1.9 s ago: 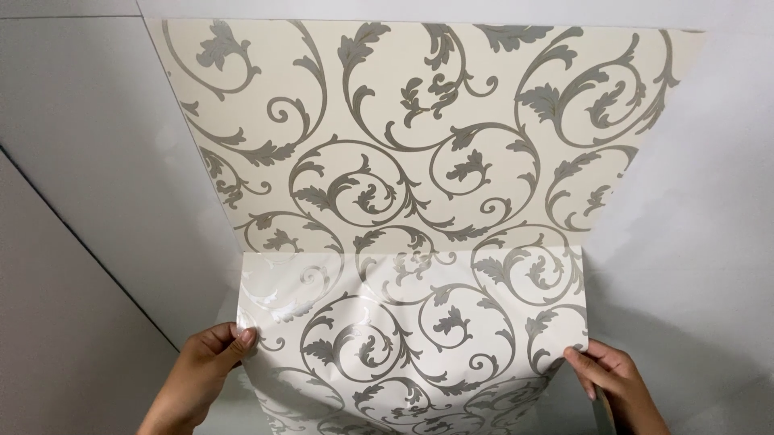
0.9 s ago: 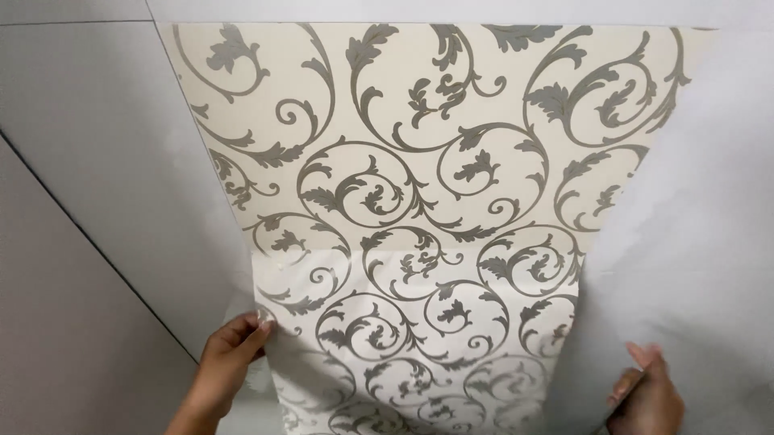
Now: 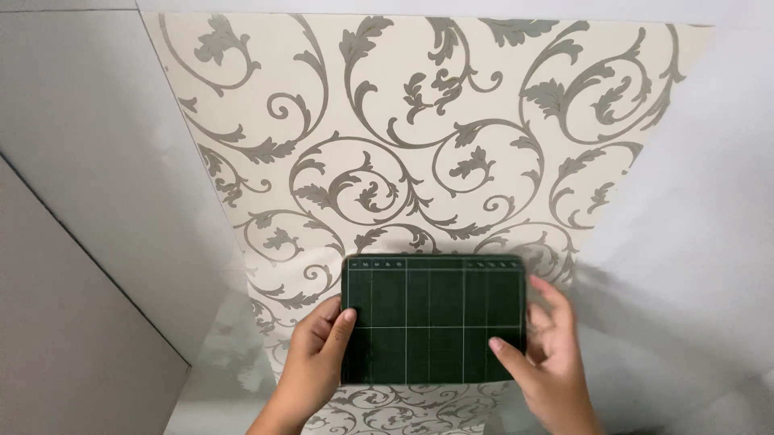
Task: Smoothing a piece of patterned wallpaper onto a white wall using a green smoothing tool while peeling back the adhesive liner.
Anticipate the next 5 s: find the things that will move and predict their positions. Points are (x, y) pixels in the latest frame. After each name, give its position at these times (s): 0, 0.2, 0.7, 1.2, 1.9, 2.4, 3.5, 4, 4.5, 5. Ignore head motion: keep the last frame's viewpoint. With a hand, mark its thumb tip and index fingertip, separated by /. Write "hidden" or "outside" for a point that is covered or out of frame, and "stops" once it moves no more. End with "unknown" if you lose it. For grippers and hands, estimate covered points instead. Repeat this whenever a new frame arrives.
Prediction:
cream wallpaper sheet with grey scroll pattern: (411, 227) (411, 227) (411, 227) (413, 227) (417, 226) (413, 228) (409, 226) (406, 226) (400, 227) (393, 229)
dark green gridded smoothing board: (433, 319) (434, 321) (564, 296) (558, 233) (555, 224) (560, 221) (574, 199) (628, 226) (679, 235) (644, 255)
left hand: (351, 309)/(376, 309) (344, 312)/(366, 299) (316, 309)/(322, 302) (281, 299)/(274, 300) (288, 297)/(284, 309) (292, 306)/(293, 303) (288, 304)/(256, 325) (286, 305)/(261, 325) (278, 313)/(281, 308) (276, 305)/(275, 308)
right hand: (494, 340)/(529, 280) (550, 344)/(555, 300) (496, 337)/(522, 314) (501, 288)/(532, 270) (510, 272)/(536, 262) (519, 266)/(544, 270) (528, 249)/(558, 229) (581, 267)/(613, 257) (629, 276)/(654, 267) (594, 287)/(616, 281)

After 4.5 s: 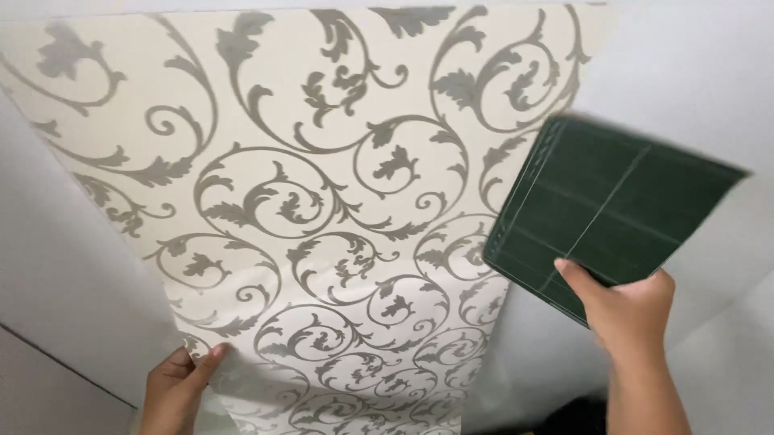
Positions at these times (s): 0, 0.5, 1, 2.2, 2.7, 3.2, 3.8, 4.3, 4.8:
dark green gridded smoothing board: (602, 215) (575, 238) (575, 252) (620, 254) (597, 246) (606, 251) (622, 231) (569, 225) (558, 248)
right hand: (563, 261)/(585, 249) (534, 274)/(554, 266) (535, 281)/(549, 281) (581, 271)/(597, 270) (549, 270)/(563, 278) (562, 273)/(579, 275) (572, 267)/(612, 270) (520, 263)/(549, 251) (512, 277)/(536, 271)

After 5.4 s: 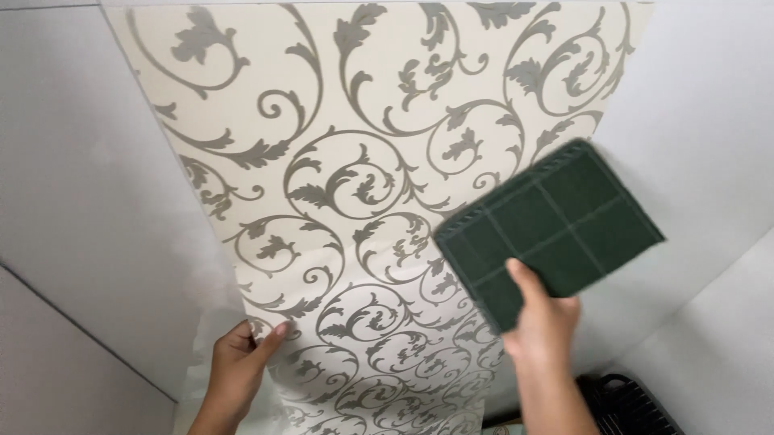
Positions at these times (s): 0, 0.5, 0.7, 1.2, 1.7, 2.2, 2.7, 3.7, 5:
cream wallpaper sheet with grey scroll pattern: (402, 220) (406, 186) (405, 211) (411, 217) (409, 214) (408, 216) (409, 216) (406, 216) (402, 220)
dark green gridded smoothing board: (547, 232) (405, 269) (397, 293) (403, 305) (373, 307) (352, 313) (329, 318) (378, 305) (428, 304)
left hand: (284, 326)/(261, 352) (288, 323)/(288, 333) (288, 326)/(292, 320) (292, 322)/(283, 340) (293, 320)/(262, 346) (290, 321)/(293, 328) (293, 333)/(297, 321) (290, 315)/(262, 345) (286, 317)/(288, 325)
right hand: (513, 261)/(535, 250) (460, 288)/(406, 261) (424, 303)/(390, 288) (439, 317)/(398, 298) (411, 321)/(364, 302) (386, 325)/(344, 309) (362, 329)/(320, 313) (406, 322)/(370, 304) (473, 329)/(421, 298)

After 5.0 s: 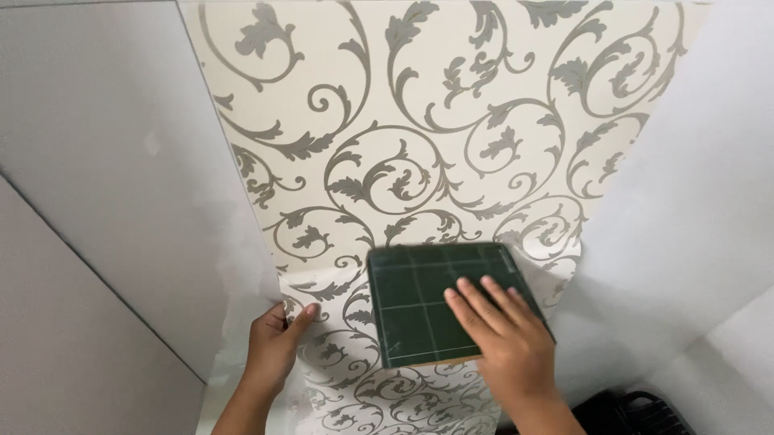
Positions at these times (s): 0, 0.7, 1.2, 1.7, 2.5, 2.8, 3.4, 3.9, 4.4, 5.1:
dark green gridded smoothing board: (456, 302) (472, 325) (491, 315) (528, 287) (532, 288) (542, 290) (545, 293) (542, 294) (538, 290) (517, 297)
left hand: (315, 306)/(317, 313) (337, 329)/(329, 300) (448, 324)/(426, 288) (492, 296)/(441, 251) (498, 294)/(458, 251) (507, 295)/(464, 256) (513, 297)/(472, 257) (513, 298)/(475, 254) (506, 298)/(465, 258) (485, 304)/(445, 263)
right hand: (500, 330)/(450, 296) (496, 330)/(465, 317) (549, 371)/(548, 281) (565, 285)/(570, 247) (571, 290)/(574, 257) (582, 288)/(585, 256) (587, 291)/(585, 261) (582, 296)/(581, 265) (579, 290)/(580, 257) (555, 301)/(561, 267)

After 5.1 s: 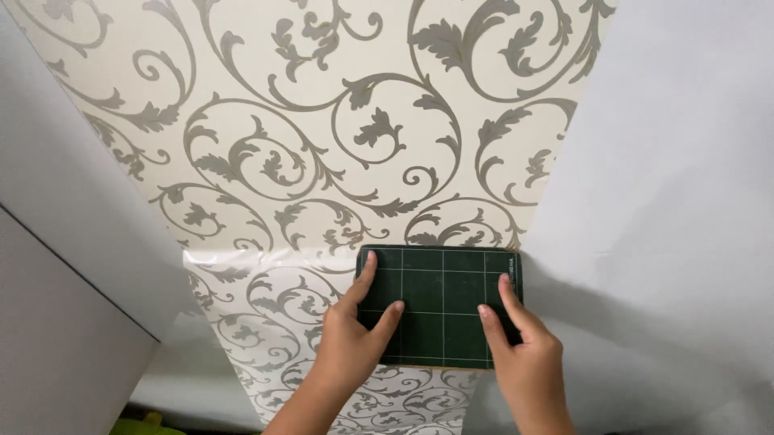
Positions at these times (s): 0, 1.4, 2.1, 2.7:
dark green gridded smoothing board: (440, 306) (363, 307) (330, 300) (295, 305)
left hand: (397, 307)/(369, 256) (320, 308)/(302, 258) (284, 300)/(269, 250) (251, 302)/(238, 254)
right hand: (485, 318)/(503, 280) (410, 314)/(427, 279) (374, 306)/(394, 269) (337, 317)/(356, 278)

